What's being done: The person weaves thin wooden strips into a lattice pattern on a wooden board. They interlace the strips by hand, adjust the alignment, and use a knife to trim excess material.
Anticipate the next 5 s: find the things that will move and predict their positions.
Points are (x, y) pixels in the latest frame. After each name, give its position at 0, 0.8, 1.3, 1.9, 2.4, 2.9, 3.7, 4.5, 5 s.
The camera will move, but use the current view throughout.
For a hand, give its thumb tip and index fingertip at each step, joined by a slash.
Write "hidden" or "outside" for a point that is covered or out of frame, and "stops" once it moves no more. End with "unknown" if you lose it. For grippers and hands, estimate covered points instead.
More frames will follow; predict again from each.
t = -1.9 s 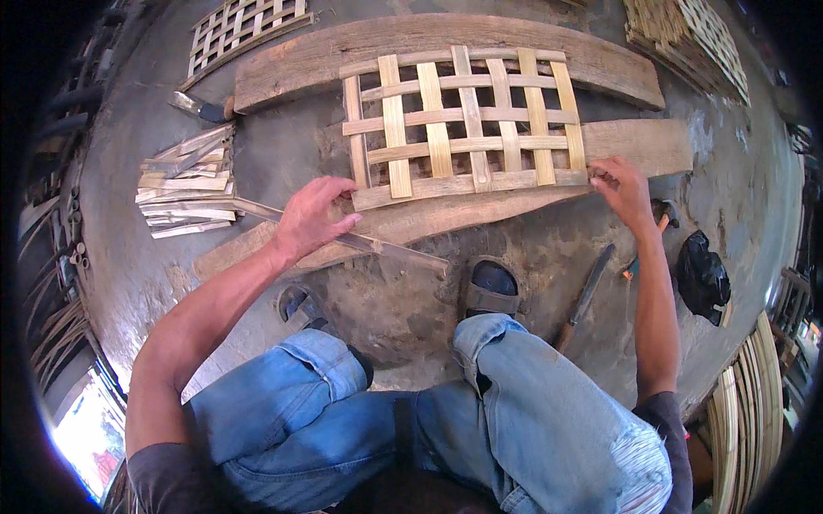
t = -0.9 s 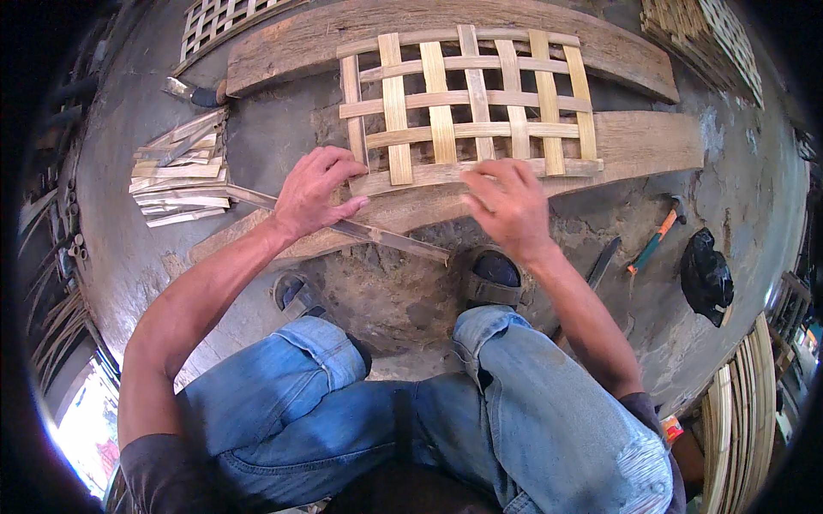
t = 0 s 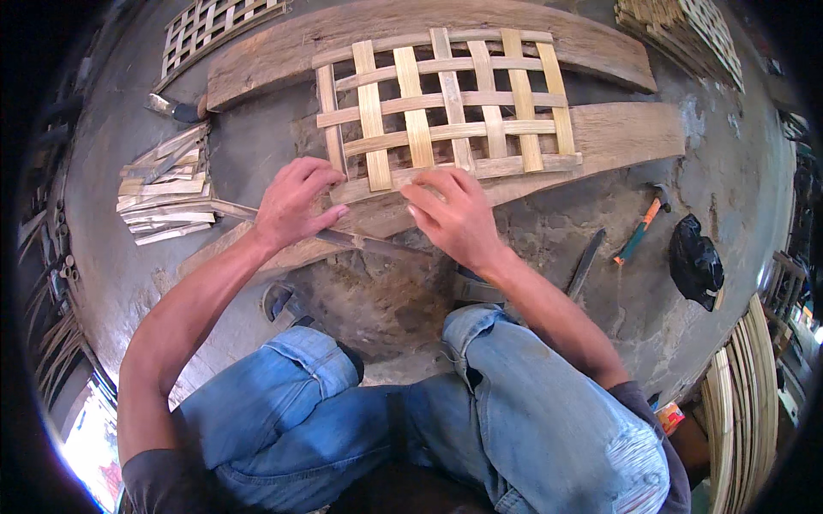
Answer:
bamboo strip with one dark side: (324, 234) (324, 234) (324, 234) (324, 234) (324, 234) (324, 234) (324, 234) (387, 214) (464, 162)
left hand: (338, 208)/(338, 178) (280, 223)/(279, 194) (286, 223)/(286, 199) (296, 205)/(291, 179) (339, 191)/(313, 151) (344, 188)/(317, 153) (298, 194)/(291, 157) (258, 235)/(263, 212) (306, 194)/(311, 184)
right hand: (421, 210)/(411, 195) (479, 273)/(479, 269) (481, 272)/(481, 269) (493, 260)/(495, 258) (591, 152)/(594, 148) (578, 154)/(587, 150) (591, 175)/(595, 169) (527, 207)/(525, 201) (607, 150)/(600, 141)

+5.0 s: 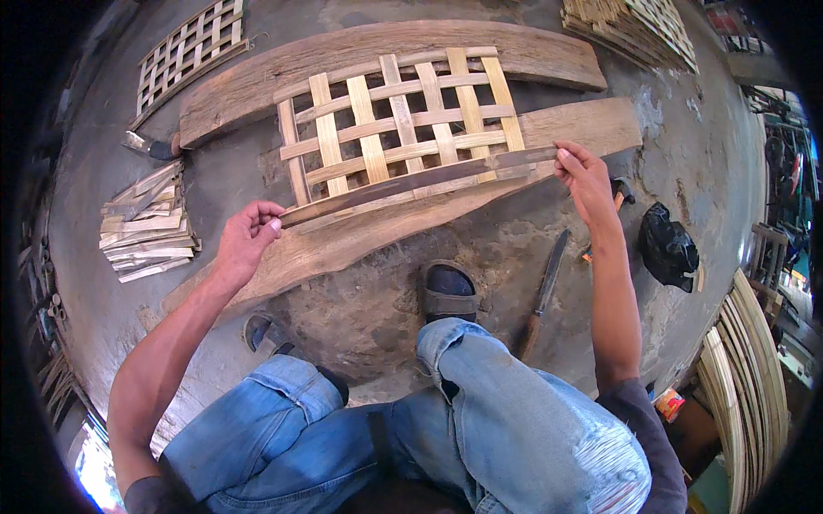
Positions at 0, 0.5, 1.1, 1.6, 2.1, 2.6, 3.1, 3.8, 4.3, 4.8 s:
bamboo strip with one dark side: (422, 180) (417, 186) (416, 190) (419, 190) (416, 194) stops
left hand: (277, 223)/(281, 213) (279, 225)/(280, 217) (282, 229)/(284, 223) (284, 233)/(286, 225) (292, 236)/(288, 220) stops
right hand: (561, 152)/(555, 144) (541, 163)/(540, 158) (541, 166)/(538, 162) (541, 166)/(539, 163) (544, 170)/(548, 157) (540, 181)/(536, 156) (543, 173)/(538, 159) stops

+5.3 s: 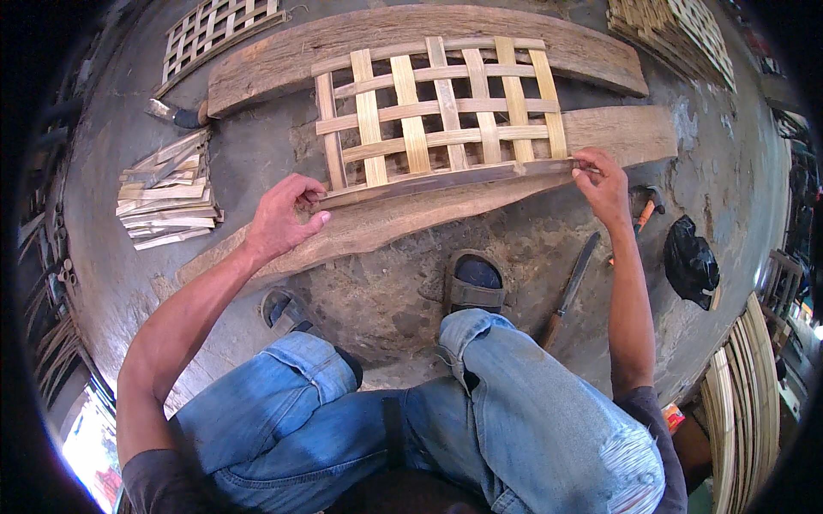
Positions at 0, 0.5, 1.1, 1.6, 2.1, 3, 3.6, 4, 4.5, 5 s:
woven bamboo lattice panel: (442, 108) (442, 108) (442, 108) (442, 108) (442, 108) (449, 115) outside outside outside outside
bamboo strip with one dark side: (449, 177) (451, 178) (456, 206) (443, 210) (509, 260) stops
long knife with wooden handle: (568, 289) (568, 289) (568, 289) (568, 289) (568, 289) (561, 298) (622, 197) (615, 57) (684, 78) (712, 78)
left hand: (324, 215)/(319, 192) (319, 213)/(313, 191) (339, 260)/(339, 255) (357, 166)/(357, 157) (398, 76)/(401, 38) (404, 84)/(393, 39) (283, 18)/(293, 15) (290, 60)/(285, 61) (279, 63)/(269, 63) (285, 72)/(267, 70)
right hand: (578, 173)/(576, 154) (577, 174)/(576, 153) (588, 225)/(585, 212) (527, 231)/(525, 211) (543, 286)/(563, 270) (530, 328)/(545, 327) (555, 267)/(576, 247) (547, 202)/(553, 148) (581, 214)/(572, 145) (593, 214)/(581, 141)

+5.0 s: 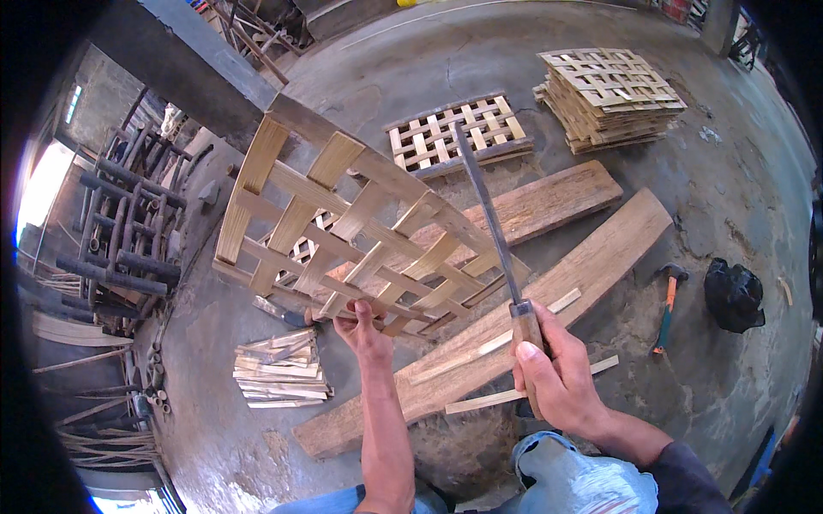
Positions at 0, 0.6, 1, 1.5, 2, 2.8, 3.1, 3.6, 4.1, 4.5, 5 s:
woven bamboo lattice panel: (360, 231) (373, 234) (386, 232) (399, 236) (399, 234) (376, 235) (368, 241) (362, 239) (361, 250) (358, 253) (375, 259)
long knife with wooden handle: (507, 263) (516, 243) (522, 224) (519, 209) (496, 206) (514, 245) (507, 265) (525, 267) (560, 265) (638, 384) (638, 378)
left hand: (362, 305)/(351, 301) (376, 311)/(363, 300) (386, 309)/(376, 297) (393, 307)/(384, 310) (395, 309)/(380, 290) (383, 309)/(372, 303) (370, 311)/(353, 294) (366, 314)/(350, 294) (353, 309)/(349, 305) (344, 302)/(348, 300) (352, 297)/(358, 295)
right hand: (523, 347)/(518, 306) (538, 315)/(526, 270) (535, 306)/(521, 263) (542, 294)/(526, 254) (531, 297)/(515, 260) (537, 324)/(527, 289) (532, 342)/(523, 306) (534, 340)/(526, 301) (586, 321)/(588, 282) (629, 426)/(644, 407) (623, 417)/(640, 404)

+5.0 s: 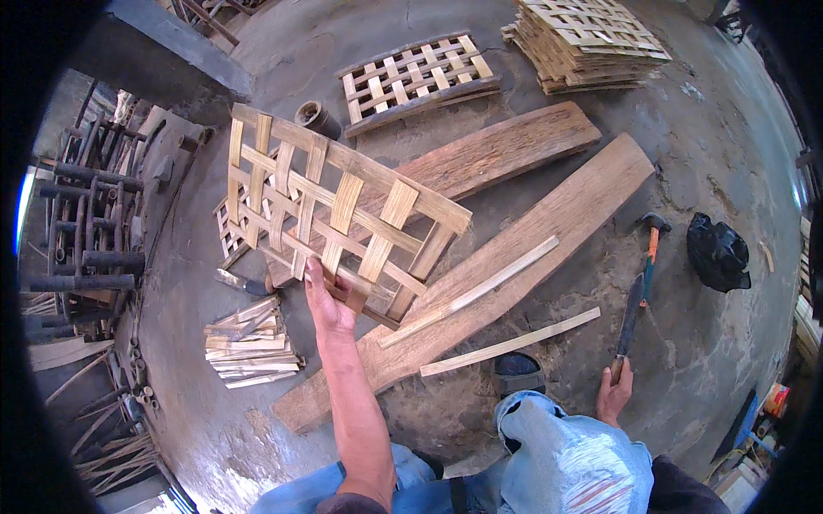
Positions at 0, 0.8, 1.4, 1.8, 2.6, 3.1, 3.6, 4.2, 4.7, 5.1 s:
woven bamboo lattice panel: (332, 213) (398, 222) (428, 227) (424, 226) (418, 223) (419, 216) (436, 209) (447, 220) stops
pale bamboo strip: (472, 296) (457, 308) (452, 339) (475, 372) (586, 186) (549, 161) (563, 149) (594, 182) (582, 216) (578, 155)
left hand: (309, 258)/(316, 255) (353, 245)/(354, 243) (392, 242)/(390, 245) (389, 247)/(389, 248) (391, 254)/(390, 254) (412, 263)/(410, 264) (374, 295)/(399, 266) (329, 276)/(353, 256) (377, 272)/(402, 257) (319, 277)/(349, 258)
right hand: (607, 372)/(625, 358) (538, 270)/(529, 259) (554, 307)/(545, 293) (586, 350)/(580, 335) (588, 277)/(587, 268) (526, 256)/(540, 261) (544, 207)/(558, 217) (549, 247)/(554, 237) (534, 260)/(538, 258) (551, 232)/(555, 222)

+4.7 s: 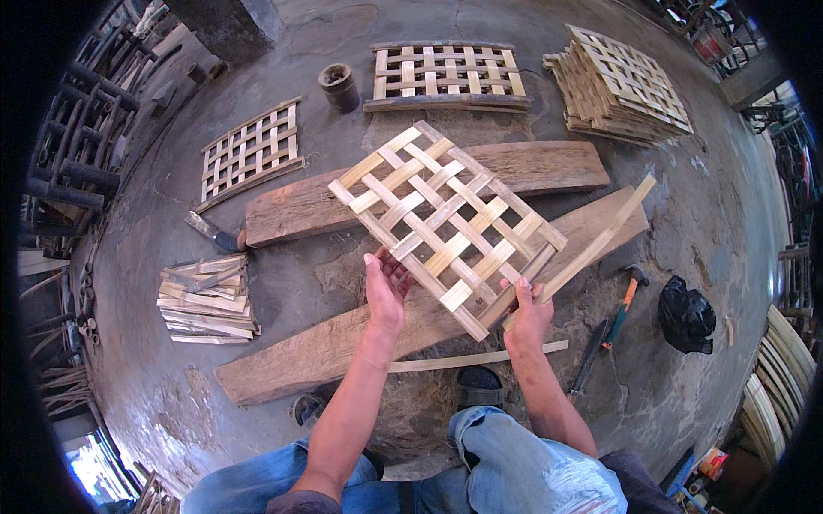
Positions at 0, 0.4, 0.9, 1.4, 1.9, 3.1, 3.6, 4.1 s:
woven bamboo lattice panel: (446, 221) (443, 222) (443, 247) (446, 250) (447, 248) (449, 234) (478, 235) (456, 179)
pale bamboo strip: (593, 251) (606, 195) (567, 140) (542, 137) (547, 153) (592, 163) (642, 145) (633, 140)
left hand: (362, 255)/(390, 245) (299, 245)/(334, 233) (323, 240)/(344, 235) (353, 259)/(356, 253) (353, 253)/(358, 247) (341, 230)/(342, 210) (351, 272)/(358, 257) (293, 221)/(297, 193)
right hand: (521, 280)/(525, 279) (545, 257)/(548, 249) (543, 218)/(556, 225) (536, 221)/(555, 224) (564, 222)/(573, 224) (593, 229)/(576, 230) (637, 201)/(609, 205) (584, 226)/(589, 219)

